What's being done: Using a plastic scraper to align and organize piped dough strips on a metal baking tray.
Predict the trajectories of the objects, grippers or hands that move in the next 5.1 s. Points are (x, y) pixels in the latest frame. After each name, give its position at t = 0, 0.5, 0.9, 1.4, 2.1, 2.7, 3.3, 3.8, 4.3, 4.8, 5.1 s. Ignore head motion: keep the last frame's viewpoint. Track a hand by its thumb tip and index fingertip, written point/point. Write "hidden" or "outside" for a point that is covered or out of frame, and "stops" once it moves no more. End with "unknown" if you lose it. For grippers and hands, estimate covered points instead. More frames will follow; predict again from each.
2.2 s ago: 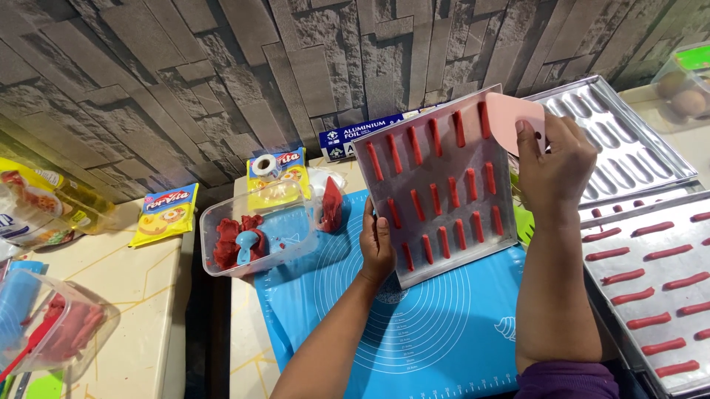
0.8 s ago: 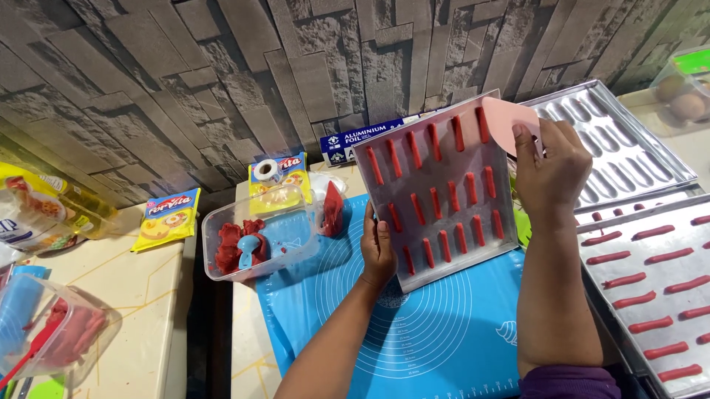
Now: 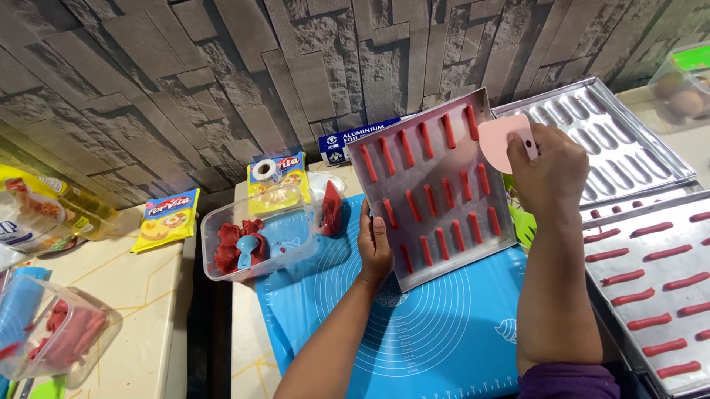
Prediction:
pink plastic scraper: (503, 141) (504, 135) (504, 123) (514, 120) (513, 124) (510, 125) (511, 121) (505, 125) stops
right hand: (510, 132)/(521, 136) (513, 127)/(525, 137) (514, 118)/(527, 125) (527, 115)/(535, 120) (523, 115)/(535, 119) (522, 118)/(534, 109) (521, 115)/(534, 106) (511, 120)/(524, 112) (513, 121)/(525, 112) (518, 120)/(529, 110) (517, 120)/(530, 110)

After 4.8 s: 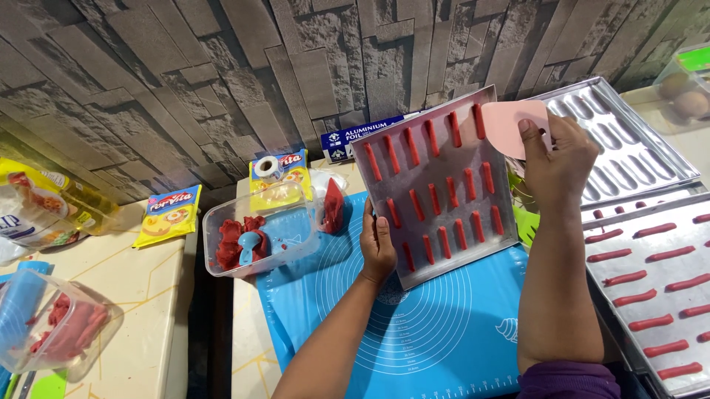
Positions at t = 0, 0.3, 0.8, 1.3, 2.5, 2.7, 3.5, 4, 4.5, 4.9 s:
pink plastic scraper: (511, 126) (512, 127) (509, 133) (504, 134) (501, 135) (505, 127) (506, 120) (498, 127) (496, 142) (504, 136)
right hand: (522, 119)/(533, 109) (522, 119)/(535, 110) (518, 124)/(530, 118) (512, 126)/(523, 123) (507, 129)/(523, 122) (512, 119)/(524, 116) (515, 117)/(521, 114) (509, 118)/(514, 114) (508, 136)/(511, 132) (512, 129)/(527, 117)

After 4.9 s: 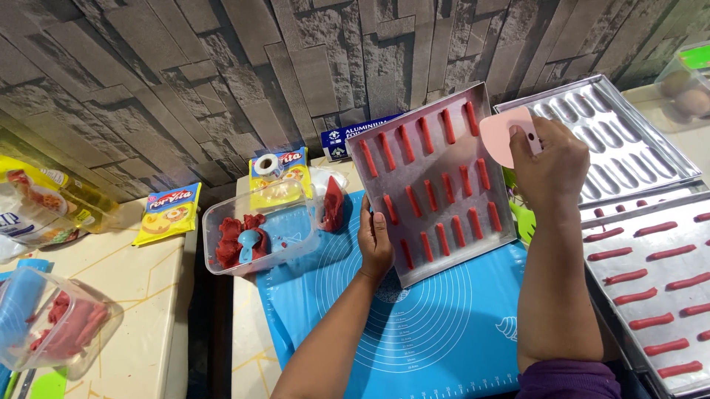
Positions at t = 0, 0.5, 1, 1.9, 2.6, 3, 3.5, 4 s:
metal baking tray with red dough strips: (432, 186) (432, 186) (434, 185) (434, 185) (431, 186) (427, 186) (408, 183) (399, 178)
pink plastic scraper: (505, 134) (504, 131) (502, 122) (498, 120) (502, 126) (496, 131) (510, 138) hidden
left hand: (378, 216)/(366, 191) (379, 217)/(367, 193) (377, 217)/(367, 190) (377, 218)/(367, 191) (378, 216)/(365, 193) (372, 213)/(362, 190) (349, 202)/(343, 186) (335, 199)/(328, 182)
right hand: (513, 127)/(528, 115) (510, 123)/(525, 114) (511, 115)/(516, 112) (507, 116)/(513, 110) (510, 117)/(520, 110) (501, 122)/(506, 122) (521, 128)/(533, 116) (472, 166)/(471, 166)

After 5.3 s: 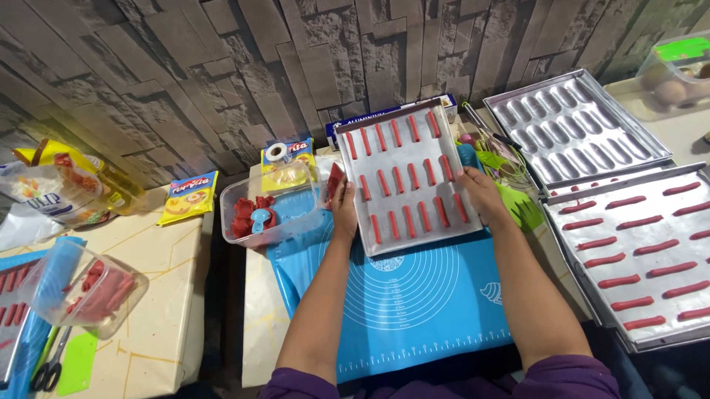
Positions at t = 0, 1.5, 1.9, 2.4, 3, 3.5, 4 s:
metal baking tray with red dough strips: (407, 177) (414, 201) (417, 202) (418, 201) (420, 206) stops
left hand: (354, 184)/(350, 173) (359, 199)/(359, 191) (362, 199)/(363, 190) (358, 197)/(362, 191) (349, 205)/(346, 183) (352, 211)/(346, 178) (353, 202)/(355, 187)
right hand: (459, 170)/(453, 172) (459, 169)/(453, 182) (462, 169)/(457, 183) (463, 168)/(463, 186) (463, 171)/(468, 191) (463, 172)/(462, 187) (461, 178)/(463, 173)

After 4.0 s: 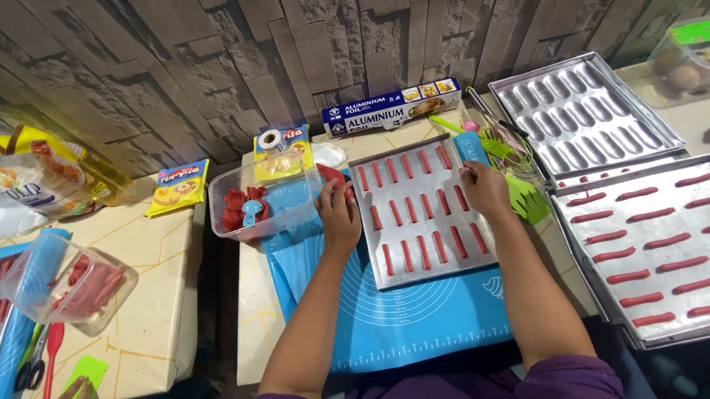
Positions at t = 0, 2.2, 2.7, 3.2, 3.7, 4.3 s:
metal baking tray with red dough strips: (422, 211) (409, 252) stops
lined metal baking tray with red dough strips: (656, 248) (633, 200) (406, 187) (379, 160) stops
left hand: (349, 200)/(350, 184) (352, 202)/(361, 194) (346, 193)/(356, 187) (319, 185)/(320, 180) (319, 190)/(322, 184) (320, 194)/(330, 183)
right hand: (462, 174)/(464, 168) (696, 260)/(687, 271) (479, 181)/(482, 157) (480, 167)/(477, 159) (460, 169)/(460, 161) (457, 160)/(465, 164)

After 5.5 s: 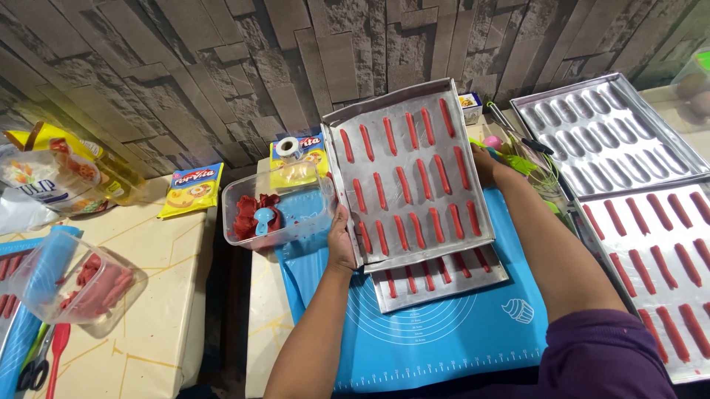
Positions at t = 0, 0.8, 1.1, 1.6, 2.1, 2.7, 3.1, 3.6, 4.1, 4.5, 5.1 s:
metal baking tray with red dough strips: (438, 277) (428, 301) (418, 301) (418, 301) (418, 301) (418, 301) (447, 265) (456, 249) stops
pink plastic scraper: hidden hidden hidden hidden (488, 151) (499, 233) (500, 206) (522, 174) (496, 153) (444, 166) (373, 228)
lined metal baking tray with red dough strips: (407, 177) (402, 168) (399, 169) (405, 173) (405, 172) (389, 162) (393, 165) (391, 168) (396, 171) (383, 174) (385, 164)
blue silicone baking mat: (404, 318) (399, 361) (397, 374) (399, 371) (401, 371) (401, 371) (402, 324) (401, 314) stops
left hand: (343, 204)/(351, 197) (331, 207)/(346, 194) (331, 207)/(344, 193) (335, 205)/(345, 196) (337, 204)/(348, 194) (321, 203)/(341, 191) (327, 203)/(343, 190) (328, 201)/(343, 188) (338, 197)/(359, 190) (333, 196)/(368, 190) (331, 195)/(369, 190)
right hand: (459, 169)/(460, 161) (462, 186)/(462, 180) (467, 185)/(465, 180) (469, 179)/(466, 175) (491, 154)/(487, 140) (466, 223)/(467, 209) (485, 173)/(486, 177) (551, 134)/(534, 140) (518, 147)/(507, 144) (456, 186)/(459, 168) (377, 244)/(384, 228)

